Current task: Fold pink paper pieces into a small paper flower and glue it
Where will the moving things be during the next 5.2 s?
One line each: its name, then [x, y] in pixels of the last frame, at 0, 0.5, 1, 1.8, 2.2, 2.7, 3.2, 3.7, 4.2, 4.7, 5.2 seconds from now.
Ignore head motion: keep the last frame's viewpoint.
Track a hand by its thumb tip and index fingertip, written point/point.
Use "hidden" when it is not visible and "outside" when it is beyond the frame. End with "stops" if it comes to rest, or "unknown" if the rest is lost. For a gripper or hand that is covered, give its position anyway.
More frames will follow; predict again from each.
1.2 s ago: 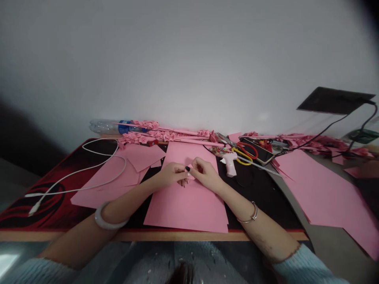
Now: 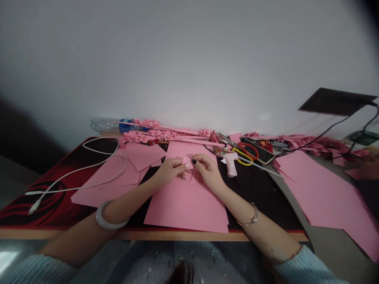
small folded pink paper piece: [188, 163] [190, 167] [190, 166] [188, 165] [189, 164] [188, 164] [188, 165] [188, 165] [190, 166] [192, 174] [189, 169]
left hand: [190, 166]/[188, 172] [195, 170]/[192, 177] [193, 168]/[194, 175] [191, 165]/[192, 173] [191, 165]/[192, 170] [192, 166]/[192, 173] [190, 163]/[190, 173] [190, 164]/[192, 170] [193, 167]/[193, 173] [196, 176]/[194, 182] [194, 170]/[191, 177]
right hand: [195, 161]/[192, 162] [192, 164]/[192, 168] [194, 162]/[193, 166] [198, 160]/[187, 162] [198, 159]/[188, 161] [196, 161]/[190, 164] [196, 163]/[189, 170] [198, 160]/[187, 163] [197, 160]/[195, 160] [190, 167]/[193, 178] [192, 164]/[196, 175]

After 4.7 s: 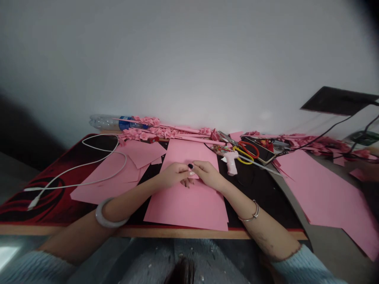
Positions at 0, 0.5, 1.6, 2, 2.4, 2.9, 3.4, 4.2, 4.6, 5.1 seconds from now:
small folded pink paper piece: [192, 172] [190, 166] [188, 167] [188, 167] [189, 166] [189, 167] [189, 164] [188, 167] [189, 167] [187, 162]
left hand: [197, 174]/[195, 180] [194, 168]/[191, 175] [187, 167]/[185, 170] [190, 167]/[185, 170] [191, 166]/[187, 168] [190, 165]/[187, 169] [189, 164]/[183, 169] [190, 166]/[188, 170] [190, 164]/[189, 169] [187, 158]/[185, 154]
right hand: [190, 165]/[193, 176] [192, 162]/[196, 173] [192, 165]/[195, 169] [193, 164]/[196, 172] [194, 162]/[197, 170] [192, 163]/[196, 173] [195, 159]/[201, 170] [189, 170]/[195, 174] [189, 171]/[196, 173] [194, 161]/[194, 171]

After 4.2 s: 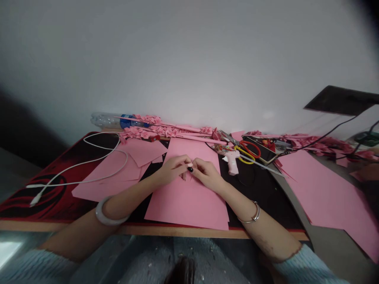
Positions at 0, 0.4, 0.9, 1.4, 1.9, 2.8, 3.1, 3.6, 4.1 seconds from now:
small folded pink paper piece: [189, 166] [190, 166] [188, 161] [189, 161] [188, 161] [185, 160] [184, 159] [189, 166] [191, 171]
left hand: [191, 165]/[190, 169] [191, 163]/[190, 168] [188, 157]/[186, 153] [191, 159]/[192, 162] [190, 158]/[192, 160] [187, 156]/[190, 158] [190, 160]/[192, 157] [193, 169]/[191, 174] [195, 174]/[192, 177]
right hand: [190, 169]/[196, 173] [191, 170]/[197, 172] [195, 160]/[195, 170] [197, 160]/[194, 160] [198, 161]/[189, 155] [194, 169]/[186, 156] [197, 170]/[186, 154] [192, 164]/[195, 167] [193, 162]/[197, 171]

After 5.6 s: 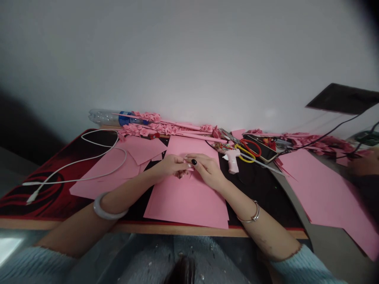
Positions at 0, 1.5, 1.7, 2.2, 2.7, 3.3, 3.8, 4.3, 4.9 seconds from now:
left hand: [191, 167]/[187, 173] [195, 166]/[194, 171] [196, 167]/[194, 172] [194, 163]/[191, 170] [191, 160]/[191, 167] stops
right hand: [194, 161]/[185, 163] [192, 160]/[190, 163] [192, 160]/[194, 164] [200, 156]/[190, 160] [196, 160]/[186, 158] [196, 161]/[187, 155] [198, 158]/[187, 156] stops

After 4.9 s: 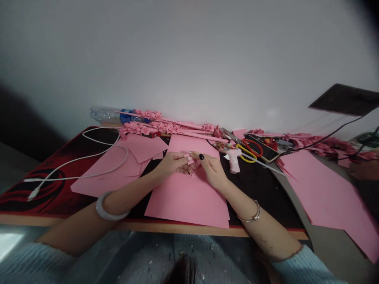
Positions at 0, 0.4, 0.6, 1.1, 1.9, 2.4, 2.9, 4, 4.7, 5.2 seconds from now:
small folded pink paper piece: [189, 159] [192, 162] [193, 166] [193, 170] [191, 159] [191, 157] [191, 157] [192, 160] stops
left hand: [192, 158]/[193, 164] [195, 161]/[195, 168] [197, 166]/[196, 173] [198, 172]/[196, 176] [192, 159]/[193, 167] [191, 156]/[193, 161] [191, 157]/[191, 165] [190, 159]/[191, 163] [189, 162]/[188, 166] [191, 161]/[188, 157]
right hand: [201, 157]/[189, 155] [201, 156]/[193, 156] [197, 157]/[199, 165] [194, 163]/[200, 172] [201, 155]/[199, 160] [200, 156]/[198, 155] [197, 157]/[199, 155] [196, 159]/[195, 160] [194, 160]/[194, 162] [196, 160]/[198, 165]

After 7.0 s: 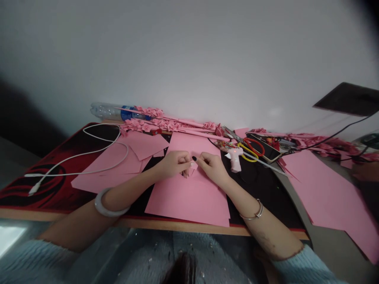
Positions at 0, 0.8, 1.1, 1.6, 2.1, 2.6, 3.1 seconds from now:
left hand: [193, 164]/[189, 167] [192, 168]/[189, 169] [191, 168]/[189, 170] [191, 169]/[191, 172] [191, 170]/[190, 174] stops
right hand: [196, 158]/[204, 166] [196, 161]/[198, 169] [196, 162]/[199, 170] [197, 163]/[199, 171] [198, 168]/[195, 173] stops

